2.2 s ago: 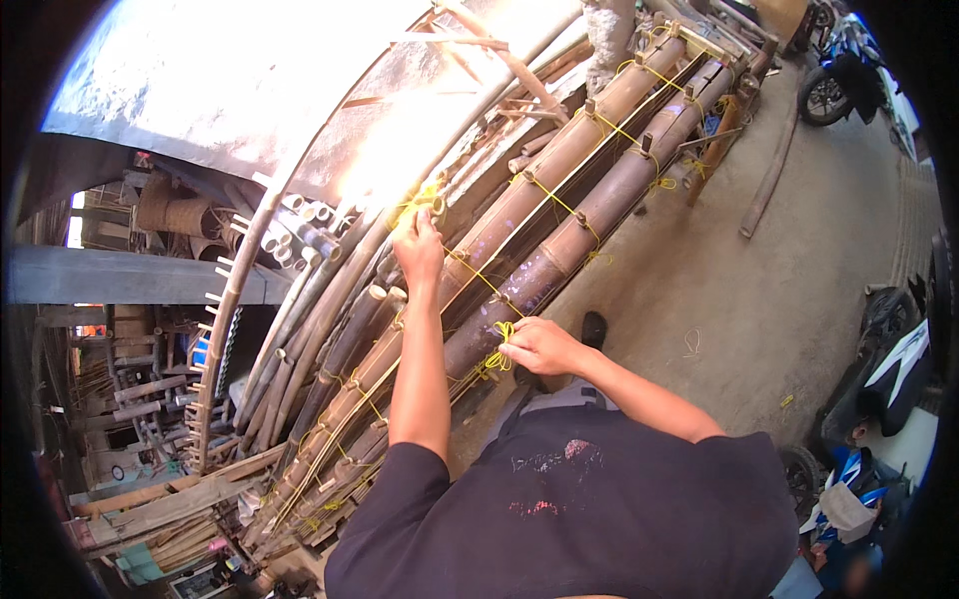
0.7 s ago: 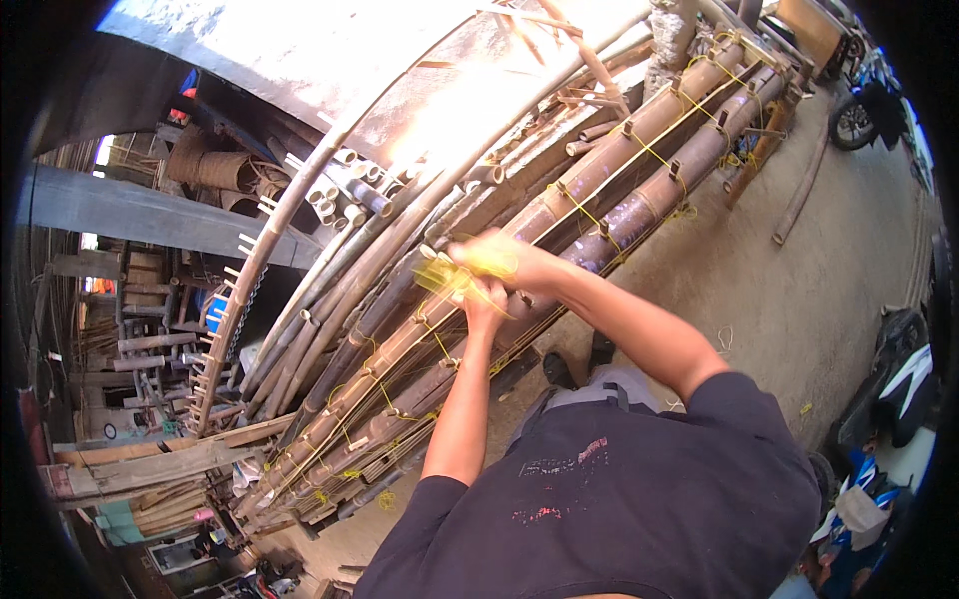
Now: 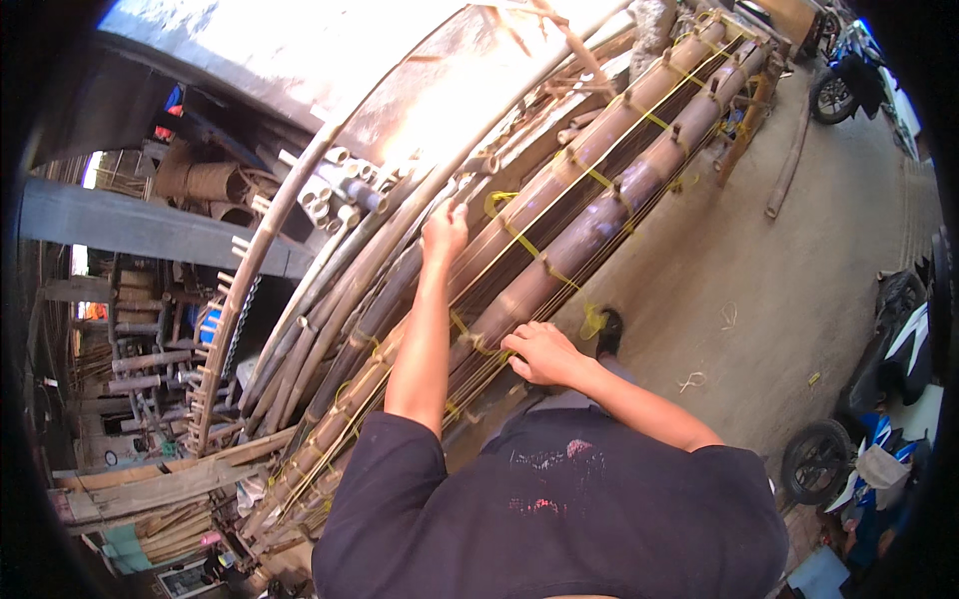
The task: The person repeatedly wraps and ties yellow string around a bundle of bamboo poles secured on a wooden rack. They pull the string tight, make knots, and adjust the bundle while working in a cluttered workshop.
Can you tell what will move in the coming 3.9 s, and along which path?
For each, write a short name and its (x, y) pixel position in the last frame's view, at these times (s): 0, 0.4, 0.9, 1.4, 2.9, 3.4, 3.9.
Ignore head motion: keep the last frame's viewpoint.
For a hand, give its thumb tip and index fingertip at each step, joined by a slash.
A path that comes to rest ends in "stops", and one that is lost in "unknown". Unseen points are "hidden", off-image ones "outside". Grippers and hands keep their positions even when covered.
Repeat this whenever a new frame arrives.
yellow string: (469, 334) (434, 313) (462, 320) (378, 391) stops
yellow string: hidden (347, 431) (347, 431) hidden hidden (300, 431) (311, 438)
left hand: (456, 208)/(454, 204) (453, 303)/(438, 294) (450, 301)/(453, 299) (420, 253)/(415, 245) (373, 313)/(375, 306) (373, 404)/(368, 397) (361, 404)/(368, 398)
right hand: (516, 361)/(511, 347) (379, 330)/(383, 342) (481, 386)/(496, 383) (481, 400)/(468, 383) (430, 438)/(429, 429) (315, 447)/(313, 446) (328, 464)/(350, 459)

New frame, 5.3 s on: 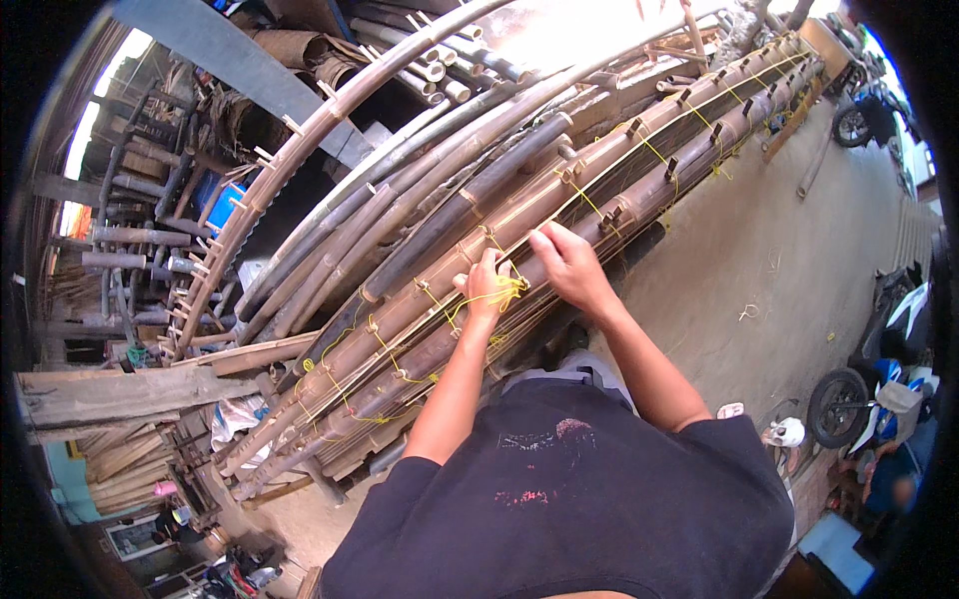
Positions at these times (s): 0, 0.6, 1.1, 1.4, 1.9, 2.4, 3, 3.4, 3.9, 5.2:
yellow string: (502, 282) (529, 312) (524, 326) (523, 340) (498, 353) (491, 248) (512, 277) (499, 265) (506, 259) (506, 259)
yellow string: (439, 304) (439, 304) (439, 304) (439, 304) (439, 304) (439, 304) (439, 304) (445, 303) (452, 301) (412, 266)
left hand: (509, 263)/(500, 257) (501, 266)/(488, 252) (513, 325)/(514, 326) (514, 338)/(517, 345) (427, 432)/(431, 440) (505, 272)/(497, 261) (496, 262)/(497, 264) (460, 204)/(457, 210) (448, 321)/(441, 311) (438, 309)/(444, 308)
right hand: (534, 239)/(538, 247) (542, 314)/(535, 308) (533, 317)/(529, 324) (521, 289)/(520, 301) (522, 294)/(528, 304) (497, 292)/(505, 289) (517, 340)/(539, 340) (540, 331)/(547, 343) (492, 334)/(478, 339) (421, 289)/(430, 284)

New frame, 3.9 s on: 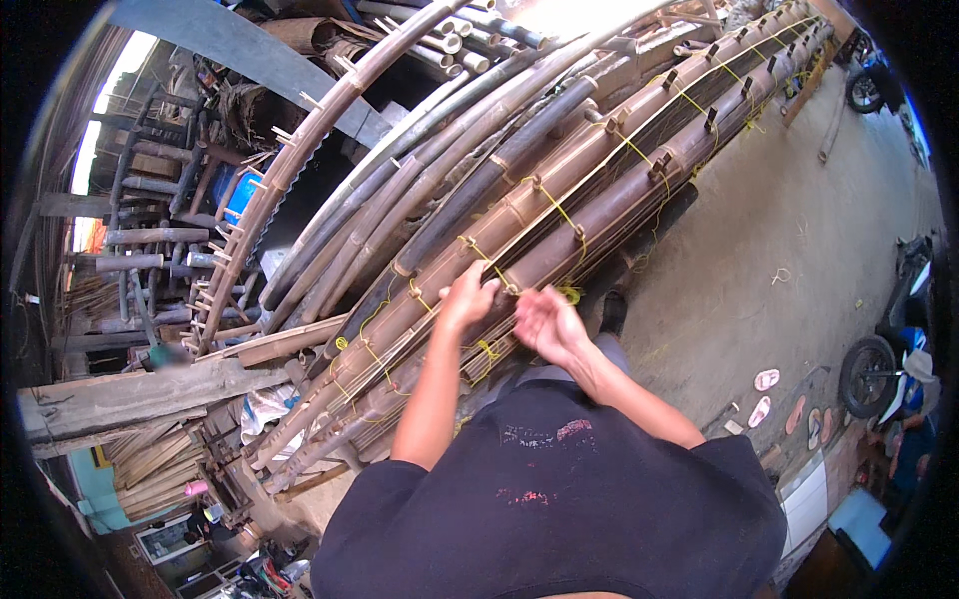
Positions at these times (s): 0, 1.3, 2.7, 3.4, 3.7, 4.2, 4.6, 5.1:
yellow string: (491, 267) (448, 226) (493, 265) stops
yellow string: (424, 302) (424, 302) (363, 342) (427, 315) stops
yellow string: (376, 358) (376, 358) (376, 358) (376, 358) (376, 358) (325, 353) (415, 375) (406, 362)
left hand: (496, 280)/(488, 270) (486, 267)/(491, 266) (441, 309)/(434, 290) (394, 243)/(400, 244) (390, 272)/(391, 288) (395, 360)/(395, 352) (394, 356)/(399, 353) (369, 281)/(375, 279)
right hand: (545, 290)/(531, 296) (473, 239)/(481, 236) (378, 325)/(399, 314) (463, 385)/(481, 385) (450, 396)/(447, 382) (309, 373)/(322, 366) (401, 434)/(420, 432) (423, 419)/(433, 429)

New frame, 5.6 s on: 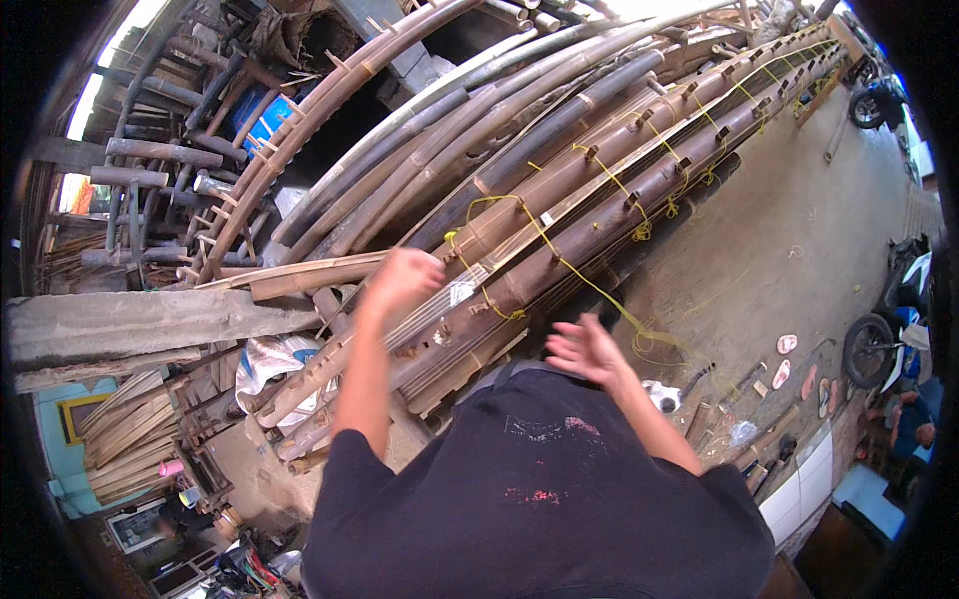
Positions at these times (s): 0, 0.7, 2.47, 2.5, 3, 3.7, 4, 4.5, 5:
yellow string: (482, 294) (455, 260) (510, 238) (510, 238) hidden hidden hidden hidden hidden
left hand: (432, 265)/(440, 268) (486, 282)/(479, 287) (420, 215)/(424, 223) (422, 215)/(426, 225) (447, 195)/(444, 196) (745, 200)/(737, 195) (792, 175)/(784, 166) (786, 117)/(771, 112) (779, 106)/(773, 108)
right hand: (588, 312)/(557, 327) (436, 234)/(458, 232) (638, 253)/(645, 246) (624, 244)/(638, 232) (653, 239)/(671, 223) (719, 284)/(716, 283) (729, 319)/(724, 321) (775, 295)/(768, 297) (792, 290)/(784, 296)

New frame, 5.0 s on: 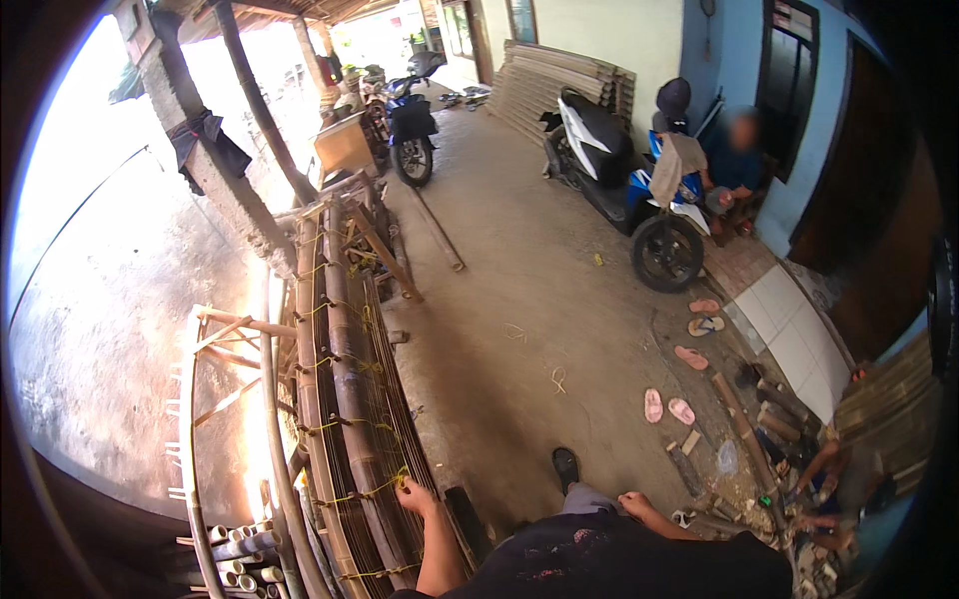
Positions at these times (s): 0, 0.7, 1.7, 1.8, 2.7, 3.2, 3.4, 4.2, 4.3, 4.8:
yellow string: hidden hidden (324, 285) (324, 285) (362, 330) (325, 324) (325, 324) (335, 292) (339, 292) (349, 283)
left hand: (403, 476)/(404, 477) (492, 520)/(492, 526) (386, 435)/(392, 442) (385, 437)/(391, 444) (409, 407)/(418, 413) (410, 413)/(420, 416) (402, 400)/(409, 405) (496, 403)/(500, 407) (513, 409)/(516, 412) (442, 372)/(444, 376)
right hand: (618, 498)/(620, 501) (543, 378)/(547, 383) (384, 356)/(387, 358) (413, 372)/(417, 374) (429, 317)/(430, 320) (356, 241)/(360, 239) (365, 253)/(369, 256) (368, 298)/(373, 304) (371, 308)/(383, 315) (374, 282)/(375, 283)

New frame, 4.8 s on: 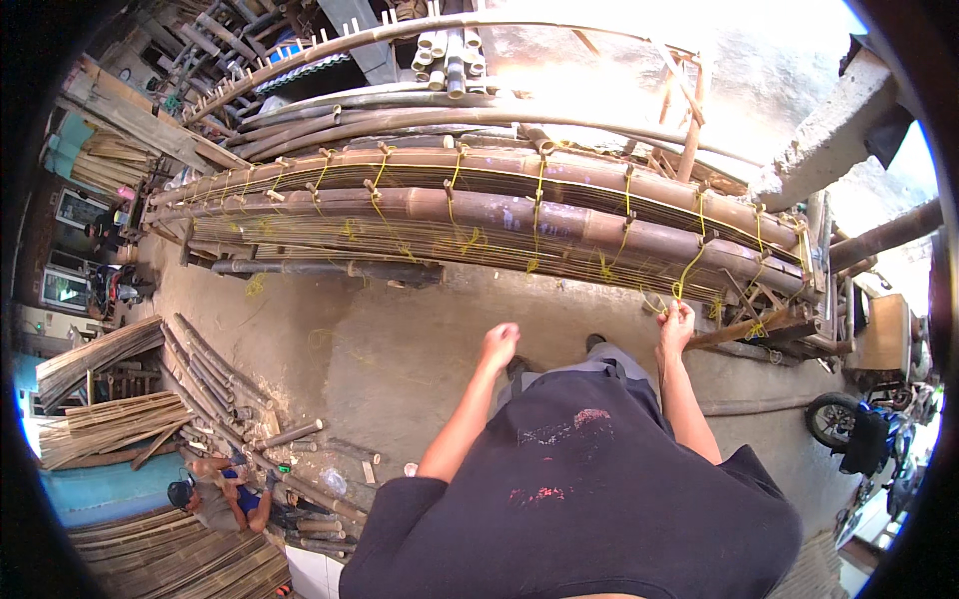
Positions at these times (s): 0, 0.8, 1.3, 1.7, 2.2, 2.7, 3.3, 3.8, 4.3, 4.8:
yellow string: (689, 267) (687, 278) (694, 288) (705, 297) (703, 291) (693, 296) (679, 293) (682, 302) (684, 300) (681, 323)
left hand: (515, 326)/(517, 326) (699, 294)/(700, 294) (693, 302)/(694, 307) (707, 302)/(707, 301) (714, 296)/(712, 298) (671, 275)/(671, 280) (689, 284)/(687, 287) (676, 290)/(678, 291) (696, 288)/(693, 291) (666, 286)/(666, 285)
right hand: (674, 301)/(673, 302) (710, 297)/(708, 294) (709, 281)/(704, 288) (722, 306)/(715, 309) (725, 304)/(718, 304) (748, 323)/(739, 327) (739, 291)/(729, 295) (716, 330)/(712, 336) (737, 304)/(729, 298) (716, 363)/(714, 374)

